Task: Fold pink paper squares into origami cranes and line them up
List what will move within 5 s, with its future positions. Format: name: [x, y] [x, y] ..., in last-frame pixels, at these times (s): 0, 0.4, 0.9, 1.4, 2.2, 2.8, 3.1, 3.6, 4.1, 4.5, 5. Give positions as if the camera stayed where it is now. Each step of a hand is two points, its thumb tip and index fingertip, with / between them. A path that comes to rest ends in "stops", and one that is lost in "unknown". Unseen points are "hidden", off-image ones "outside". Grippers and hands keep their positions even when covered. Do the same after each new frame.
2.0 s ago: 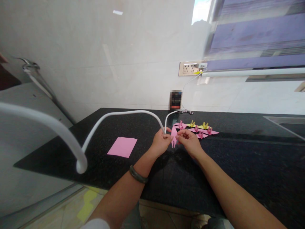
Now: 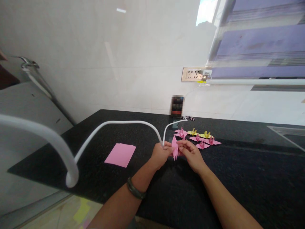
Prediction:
pink origami paper crane: [175, 147] [176, 147] [176, 147] [178, 150] [177, 148] [176, 154] [176, 154] [174, 153] [173, 152] stops
left hand: [175, 149]/[174, 148] [176, 149]/[176, 149] [176, 149]/[178, 153] [177, 151]/[176, 155] [173, 145]/[175, 147] [174, 150]/[174, 149] [175, 149]/[176, 151] [174, 148]/[174, 151] [173, 145]/[176, 150] stops
right hand: [180, 148]/[177, 144] [179, 149]/[178, 151] [179, 148]/[179, 153] [177, 149]/[177, 151] [179, 148]/[179, 151] [178, 151]/[177, 150] [179, 151]/[176, 150] [177, 149]/[177, 153] [177, 148]/[175, 151] stops

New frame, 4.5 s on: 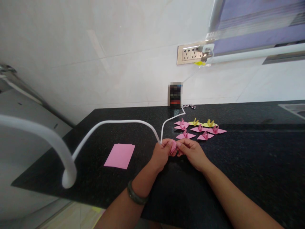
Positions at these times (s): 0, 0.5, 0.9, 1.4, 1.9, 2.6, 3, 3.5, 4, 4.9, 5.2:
right hand: [179, 144]/[175, 147] [179, 144]/[175, 145] [180, 147]/[176, 146] [180, 147]/[176, 146] [180, 145]/[180, 148] [179, 145]/[176, 142] [177, 147]/[174, 139] [179, 144]/[179, 145] [180, 145]/[178, 146] [176, 147]/[177, 151] [177, 146]/[176, 150]

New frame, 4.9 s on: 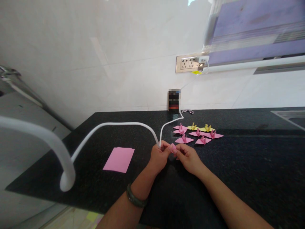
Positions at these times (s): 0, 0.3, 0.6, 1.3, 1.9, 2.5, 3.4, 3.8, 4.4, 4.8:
right hand: [175, 150]/[176, 155] [175, 150]/[175, 154] [174, 151]/[179, 158] [175, 150]/[173, 152] [175, 152]/[174, 146] [177, 149]/[174, 147] [176, 150]/[174, 151] [177, 148]/[177, 152] [176, 148]/[177, 154] [180, 144]/[177, 150]

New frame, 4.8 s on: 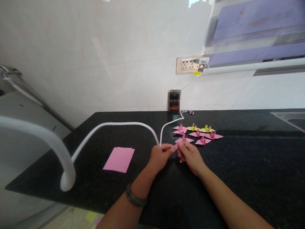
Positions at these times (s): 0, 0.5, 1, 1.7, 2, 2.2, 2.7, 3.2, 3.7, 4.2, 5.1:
left hand: [175, 150]/[176, 149] [174, 150]/[170, 138] [175, 151]/[175, 145] [174, 149]/[174, 146] [175, 150]/[176, 146] [174, 150]/[175, 146] [174, 151]/[175, 147] [174, 151]/[176, 147] [174, 149]/[171, 142] [176, 150]/[174, 148] [174, 148]/[170, 144]
right hand: [180, 144]/[177, 150] [177, 148]/[177, 142] [177, 148]/[176, 144] [177, 149]/[174, 144] [177, 148]/[176, 147] [177, 148]/[176, 147] [179, 147]/[175, 145] [178, 148]/[178, 148] [178, 148]/[176, 149] [177, 148]/[176, 148] [178, 147]/[176, 144]

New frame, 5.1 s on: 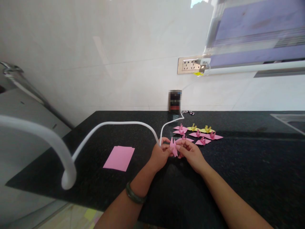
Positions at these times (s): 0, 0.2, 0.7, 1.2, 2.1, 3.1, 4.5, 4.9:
pink origami paper crane: [173, 148] [174, 148] [175, 150] [174, 151] [172, 155] [170, 153] [176, 149] [175, 152]
left hand: [174, 148]/[171, 144] [175, 148]/[171, 144] [175, 149]/[174, 153] [174, 146]/[175, 150] [175, 148]/[176, 154] [174, 147]/[173, 153] [175, 149]/[172, 146] [175, 149]/[175, 160]
right hand: [178, 147]/[176, 143] [177, 148]/[175, 149] [177, 149]/[177, 153] [178, 147]/[177, 150] [177, 153]/[176, 150] [177, 152]/[175, 152] [177, 148]/[175, 149] [177, 149]/[177, 151]

